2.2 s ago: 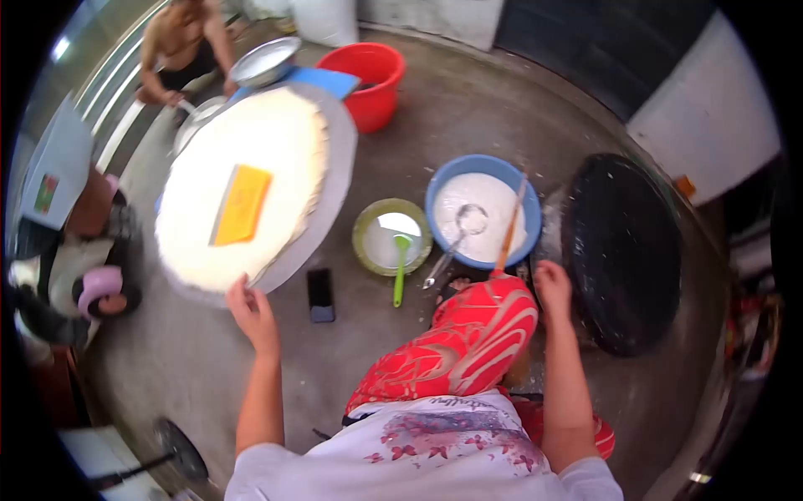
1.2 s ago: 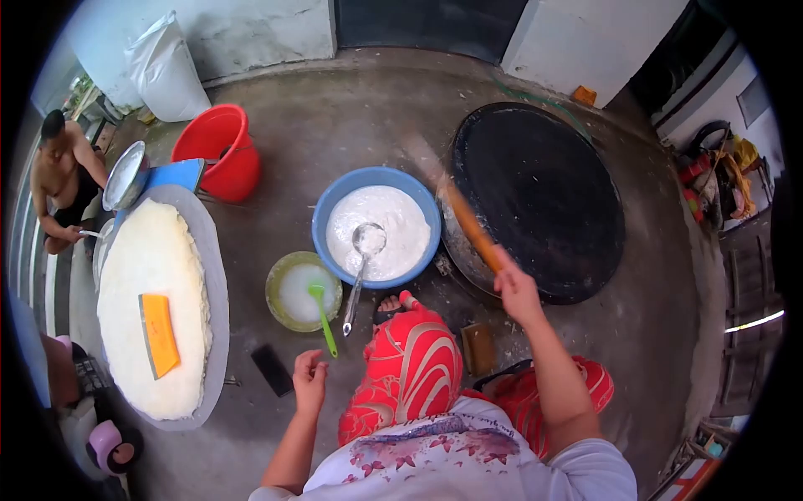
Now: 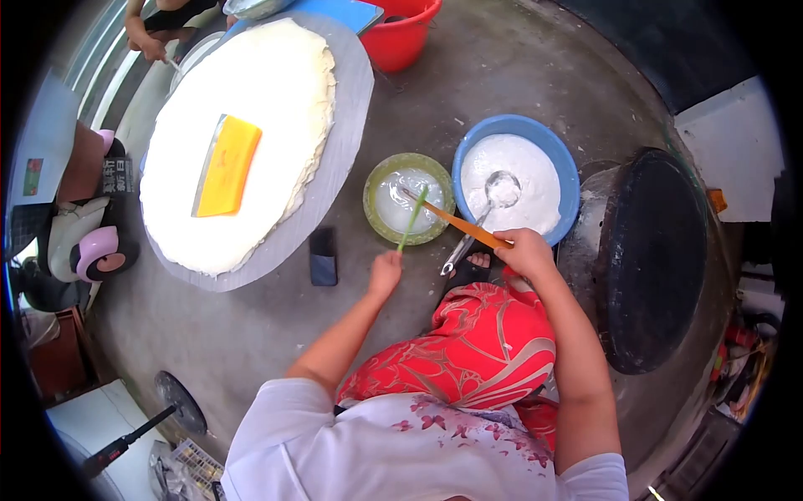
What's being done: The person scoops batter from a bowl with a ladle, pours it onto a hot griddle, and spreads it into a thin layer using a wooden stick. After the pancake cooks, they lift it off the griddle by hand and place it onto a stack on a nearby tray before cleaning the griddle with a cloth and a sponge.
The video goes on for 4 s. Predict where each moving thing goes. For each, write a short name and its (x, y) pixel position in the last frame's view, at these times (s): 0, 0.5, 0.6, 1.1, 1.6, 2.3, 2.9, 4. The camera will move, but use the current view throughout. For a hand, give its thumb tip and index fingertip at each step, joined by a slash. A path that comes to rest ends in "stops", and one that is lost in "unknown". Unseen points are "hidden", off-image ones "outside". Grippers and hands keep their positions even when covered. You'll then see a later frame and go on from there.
long wooden spreading stick: (462, 224) (458, 218) (461, 220) (462, 229) (541, 237) (627, 282) (632, 297) (652, 289)
metal ladle: (478, 223) (478, 223) (478, 223) (478, 223) (478, 223) (493, 217) (517, 204) (532, 216)
green plastic brush: (412, 219) (411, 214) (398, 208) (397, 216) (417, 227) stops
left hand: (399, 252)/(399, 256) (400, 247)/(400, 251) (392, 236)/(391, 242) (394, 246)/(393, 253) (454, 236)/(456, 248) (477, 233)/(470, 230) (506, 222)/(496, 222) (522, 235)/(528, 247)
right hand: (499, 253)/(497, 236) (500, 251)/(490, 239) (505, 252)/(496, 242) (504, 254)/(495, 243) (575, 313)/(575, 296) (608, 367)/(613, 349) (609, 378)/(616, 361) (614, 377)/(616, 365)

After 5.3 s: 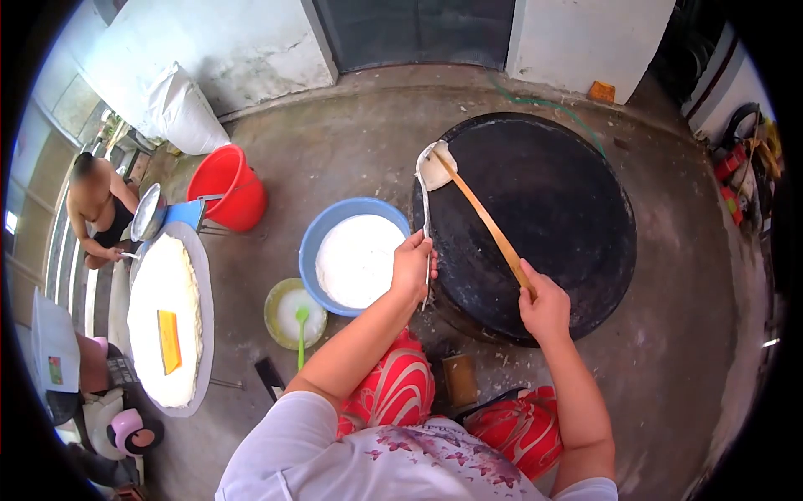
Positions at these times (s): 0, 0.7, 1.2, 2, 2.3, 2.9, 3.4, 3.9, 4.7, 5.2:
long wooden spreading stick: (486, 219) (473, 241) (477, 190) (489, 186) (509, 178) (535, 169) (513, 162) (568, 182) (570, 191) (581, 199)
metal ladle: (427, 219) (439, 160) (403, 183) (355, 287) (355, 287) (356, 287) (355, 288) (355, 287) (353, 285) (345, 284)
left hand: (431, 242)/(435, 236) (431, 169)/(450, 168) (394, 199)/(419, 186) (349, 300)/(361, 294) (350, 301)/(362, 294) (350, 303)/(361, 296) (350, 301)/(361, 295) (348, 301)/(359, 295) (347, 299)/(356, 293) (339, 297)/(351, 292)
right hand: (528, 294)/(526, 264) (525, 299)/(516, 274) (521, 254)/(516, 231) (514, 244)/(517, 218) (525, 232)/(529, 211) (546, 220)/(553, 198) (529, 223)/(535, 198) (567, 237)/(580, 215) (558, 244)/(578, 221) (569, 252)/(587, 230)

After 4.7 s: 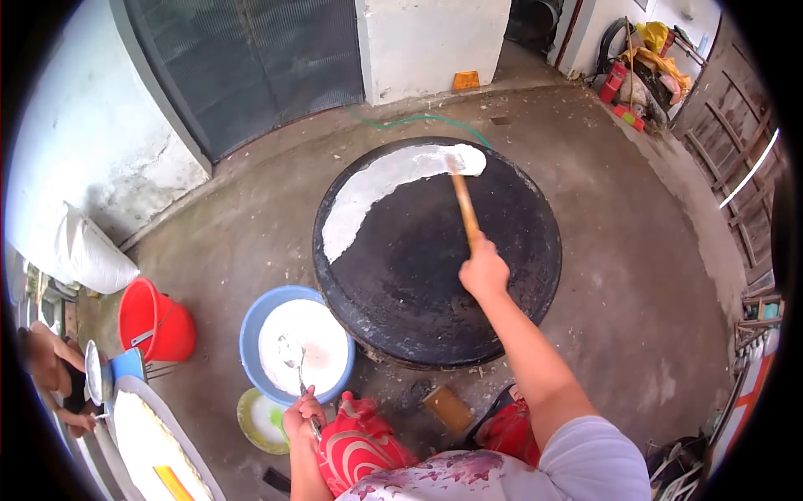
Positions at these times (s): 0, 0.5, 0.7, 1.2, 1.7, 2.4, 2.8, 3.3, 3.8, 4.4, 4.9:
long wooden spreading stick: (464, 204) (478, 206) (491, 212) (512, 210) (538, 209) (530, 223) (465, 220) (438, 237) (472, 234) (414, 271) (432, 275)
metal ladle: (302, 381) (296, 383) (291, 383) (281, 384) (289, 392) (288, 395) (290, 396) (288, 397) (287, 399) (285, 402) (283, 406)
left hand: (303, 396)/(309, 387) (295, 397)/(304, 389) (290, 395)/(299, 387) (280, 399)/(289, 390) (291, 410)/(301, 399) stops
right hand: (473, 260)/(484, 229) (488, 260)/(496, 231) (493, 276)/(506, 244) (526, 277)/(528, 261) (552, 243)/(546, 233) (539, 263)/(538, 252) (488, 252)/(486, 243) (476, 268)/(471, 258) (497, 276)/(493, 264) (467, 300)/(459, 290) (470, 317)/(466, 304)

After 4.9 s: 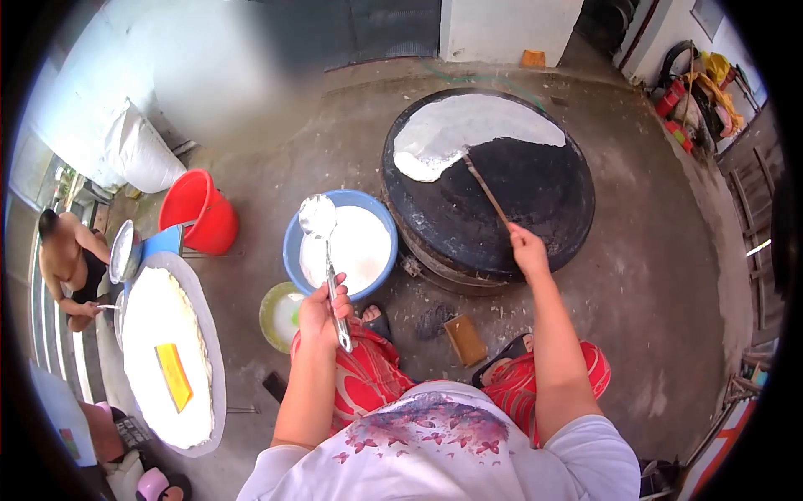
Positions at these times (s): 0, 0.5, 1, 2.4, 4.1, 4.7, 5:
long wooden spreading stick: (486, 188) (472, 213) (412, 236) (453, 257) (564, 239) (531, 256) (584, 206)
metal ladle: (330, 269) (324, 277) (317, 276) (323, 282) (353, 267) (369, 258) (369, 256)
left hand: (324, 283)/(341, 277) (318, 287)/(336, 281) (312, 290)/(329, 283) (316, 290)/(332, 285) (345, 276)/(361, 271) (363, 267)/(376, 262) (363, 265)/(378, 260)
right hand: (511, 231)/(509, 221) (475, 292)/(481, 272) (403, 275)/(421, 240) (442, 302)/(458, 268) (566, 294)/(571, 273) (572, 291)/(575, 268) (594, 254)/(594, 234)

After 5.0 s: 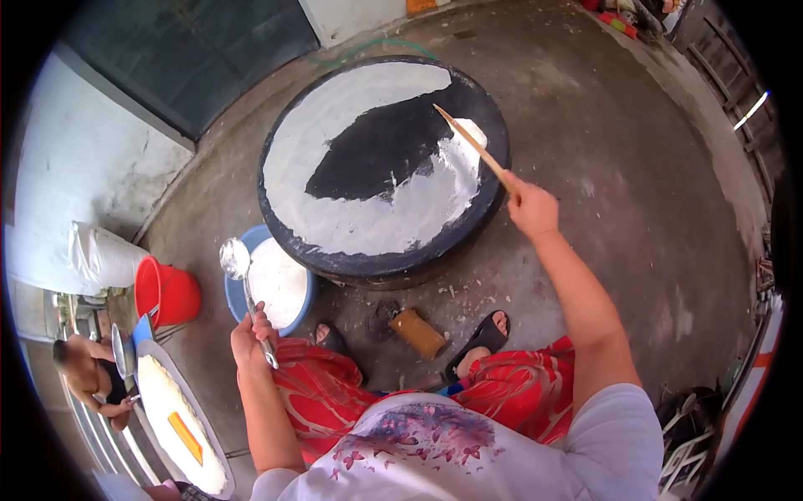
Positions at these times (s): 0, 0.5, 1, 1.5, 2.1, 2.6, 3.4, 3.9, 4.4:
long wooden spreading stick: (481, 152) (461, 149) (495, 135) (480, 113) (422, 125) (414, 132) (377, 145) (358, 178) (381, 195)
left hand: (249, 312)/(259, 304) (251, 307)/(262, 298) (251, 305)/(263, 297) (252, 304)/(264, 294) (246, 316)/(259, 307) (241, 322)/(253, 313) stops
right hand: (515, 206)/(507, 180) (520, 179)/(507, 159) (535, 156)/(518, 139) (504, 133)/(497, 122) (461, 151)/(456, 142) (441, 162)/(437, 155) (404, 166)/(401, 158) (402, 191)/(395, 182) (413, 205)/(402, 192)

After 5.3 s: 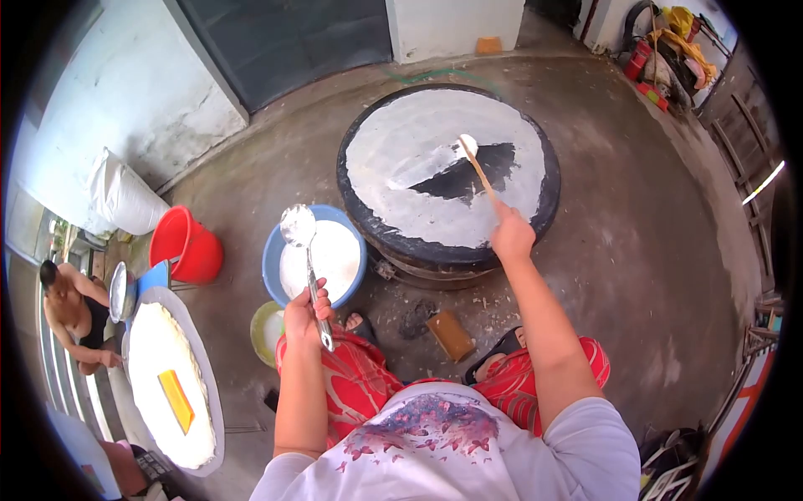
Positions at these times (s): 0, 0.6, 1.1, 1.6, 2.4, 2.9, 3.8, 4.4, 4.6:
long wooden spreading stick: (481, 175) (496, 184) (538, 182) (500, 195) (453, 216) (430, 225) (525, 208) (532, 227) (516, 228)
right hand: (500, 229)/(496, 206) (509, 232)/(510, 213) (550, 212)/(548, 207) (522, 225)/(520, 216) (486, 241)/(480, 231) (466, 276)/(459, 256) (533, 265)/(536, 243) (552, 257)/(547, 248) (535, 258)/(533, 248)

